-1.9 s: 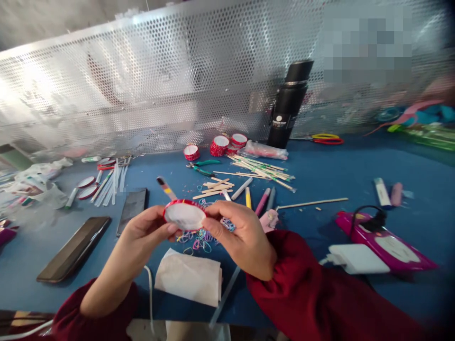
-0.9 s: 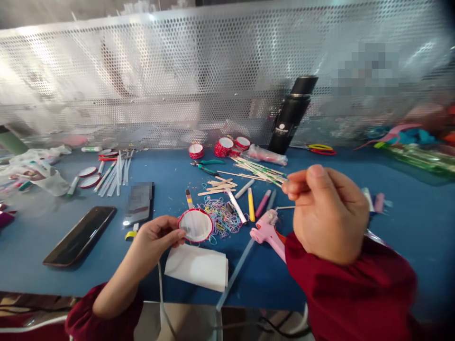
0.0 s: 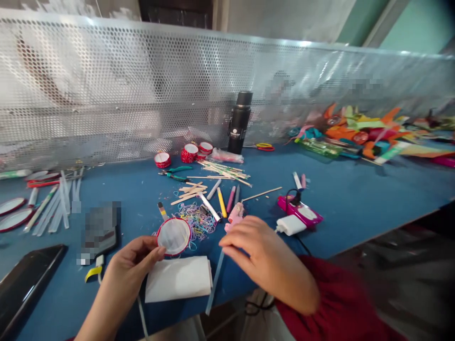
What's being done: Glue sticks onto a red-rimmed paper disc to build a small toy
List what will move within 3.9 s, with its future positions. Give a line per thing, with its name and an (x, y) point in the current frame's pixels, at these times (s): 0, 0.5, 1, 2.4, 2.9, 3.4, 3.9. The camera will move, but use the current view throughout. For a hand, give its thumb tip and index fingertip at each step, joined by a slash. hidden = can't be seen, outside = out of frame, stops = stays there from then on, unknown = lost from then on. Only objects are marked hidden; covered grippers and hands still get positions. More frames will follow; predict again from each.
red-rimmed paper disc with stick handle: (173, 237) (175, 239) (170, 237) (163, 230) stops
long wooden stick: (262, 194) (251, 198) (255, 177) outside (261, 298) outside (158, 316)
pink hot glue gun: (235, 218) (235, 218) (235, 218) (235, 218) (235, 218) (235, 218) (239, 226)
left hand: (170, 249)/(163, 248) (171, 246)/(163, 246) (167, 240)/(157, 235) outside/(241, 334) outside (199, 337)/outside (171, 288)/(187, 296)
right hand: (222, 244)/(221, 249) (256, 192)/(253, 195) (251, 165)/(250, 168) (236, 320)/outside outside (259, 290)/(242, 279) (251, 234)/(255, 238)

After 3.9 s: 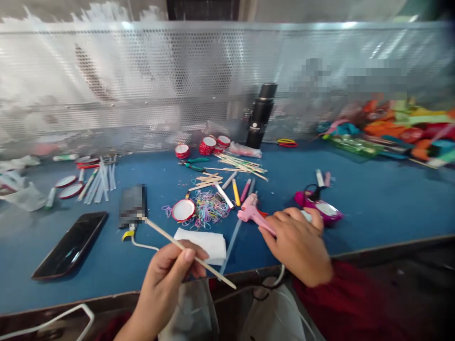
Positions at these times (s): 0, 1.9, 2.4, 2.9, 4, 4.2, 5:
long wooden stick: (189, 253) (188, 235) (192, 239) (186, 243) (243, 262) (232, 257) (174, 250)
pink hot glue gun: (255, 215) hidden (372, 200) stops
teal-handled cutting pliers: (192, 164) (192, 164) (185, 162) (196, 152) (285, 208) (281, 210) (255, 219)
left hand: (194, 245)/(206, 258) (201, 227)/(209, 243) (210, 238)/(217, 254) (201, 233)/(208, 253) (239, 255)/(238, 268) (226, 253)/(227, 258) (204, 228)/(207, 258)
right hand: (266, 222)/(270, 226) (226, 165)/(225, 164) (188, 140)/(189, 138) (191, 144)/(195, 149) (252, 224)/(258, 209) (247, 227)/(254, 212) (232, 244)/(234, 222)

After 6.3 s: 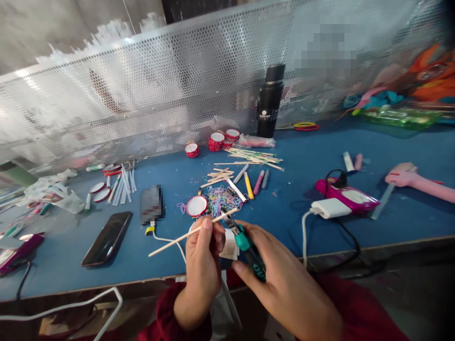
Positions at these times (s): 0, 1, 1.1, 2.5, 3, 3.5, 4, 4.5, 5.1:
long wooden stick: (193, 232) (194, 234) (194, 234) (184, 237) (183, 241) (183, 235) (180, 235) (188, 230) (179, 242)
left hand: (209, 216)/(220, 233) (210, 214)/(215, 240) (210, 214)/(216, 240) (205, 211)/(212, 241) (208, 209)/(214, 242) (209, 208)/(212, 238) stops
right hand: (238, 254)/(235, 226) (241, 262)/(234, 235) (240, 262)/(235, 235) (233, 262)/(227, 235) (239, 266)/(228, 252) (235, 260)/(232, 253) (235, 256)/(227, 251) (232, 256)/(229, 237) (239, 263)/(230, 257)

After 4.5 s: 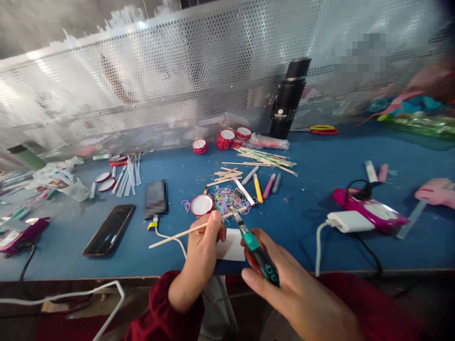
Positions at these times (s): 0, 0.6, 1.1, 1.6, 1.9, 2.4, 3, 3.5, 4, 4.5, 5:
long wooden stick: (192, 230) (182, 241) (178, 243) (179, 244) (159, 244) (174, 232) (190, 220) (227, 160) stops
teal-handled cutting pliers: (251, 242) (249, 246) (243, 244) (246, 230) (261, 216) (270, 205) (275, 201) stops
short wooden stick piece: hidden hidden hidden (228, 223) hidden hidden hidden hidden hidden (216, 222) (216, 228)
left hand: (217, 210)/(220, 243) (218, 212)/(219, 243) (215, 211)/(215, 241) (213, 210)/(214, 239) (198, 206)/(202, 233) (216, 212)/(213, 240) (217, 209)/(220, 253) (221, 221)/(215, 245) (206, 220)/(205, 240) (211, 220)/(210, 210) (227, 235)/(231, 240)
right hand: (240, 265)/(236, 242) (249, 276)/(237, 265) (246, 272)/(229, 262) (245, 253)/(240, 252) (256, 234)/(250, 230) (267, 217)/(279, 198) (247, 216)/(245, 202) (244, 178)/(244, 169) (217, 216)/(220, 218) (220, 216)/(221, 216) (227, 221)/(215, 225)

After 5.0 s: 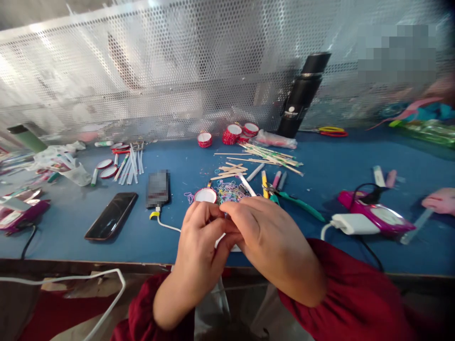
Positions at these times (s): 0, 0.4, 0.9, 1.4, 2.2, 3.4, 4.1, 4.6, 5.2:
teal-handled cutting pliers: (286, 198) (286, 198) (286, 198) (277, 199) (279, 199) (250, 242) (249, 244) (251, 246) (256, 249)
short wooden stick piece: (223, 221) (224, 227) (226, 236) (215, 217) (219, 220) (224, 214) (223, 217) (224, 220) (228, 220)
left hand: (234, 228)/(238, 233) (220, 244)/(221, 263) (226, 237)/(226, 235) (210, 211)/(209, 214) (217, 217)/(213, 217) (219, 212)/(218, 215) (220, 215)/(219, 220) (219, 217)/(218, 223) (224, 217)/(221, 225)
right hand: (236, 214)/(222, 217) (232, 212)/(230, 210) (228, 234)/(230, 240) (271, 211)/(277, 201) (283, 211)/(295, 202) (251, 256)/(251, 222) (249, 258)/(249, 226) (251, 258)/(247, 228) (253, 267)/(244, 240)

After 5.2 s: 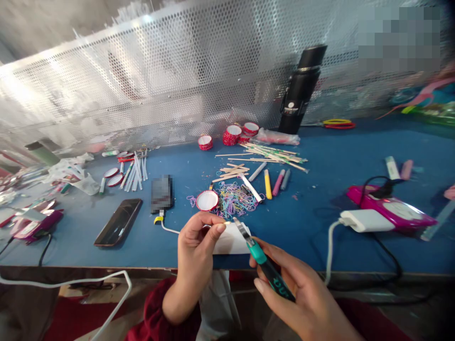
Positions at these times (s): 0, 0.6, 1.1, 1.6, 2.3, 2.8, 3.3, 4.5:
teal-handled cutting pliers: (257, 251) (261, 250) (258, 249) (263, 249) (260, 251) (279, 244) (292, 227) (287, 228)
short wooden stick piece: (227, 223) (228, 223) (229, 224) (227, 222) (230, 225) (231, 224) (254, 249) (243, 241)
left hand: (223, 220)/(221, 227) (221, 219)/(224, 228) (223, 219)/(223, 231) (221, 216)/(223, 229) (222, 220)/(225, 231) (227, 221)/(227, 229) (255, 247)/(252, 247) (248, 242)/(253, 244)
right hand: (256, 270)/(246, 242) (265, 261)/(257, 229) (261, 261)/(253, 229) (258, 270)/(250, 238) (262, 261)/(254, 230) (267, 263)/(264, 242) (263, 241)/(271, 226) (262, 242)/(264, 226)

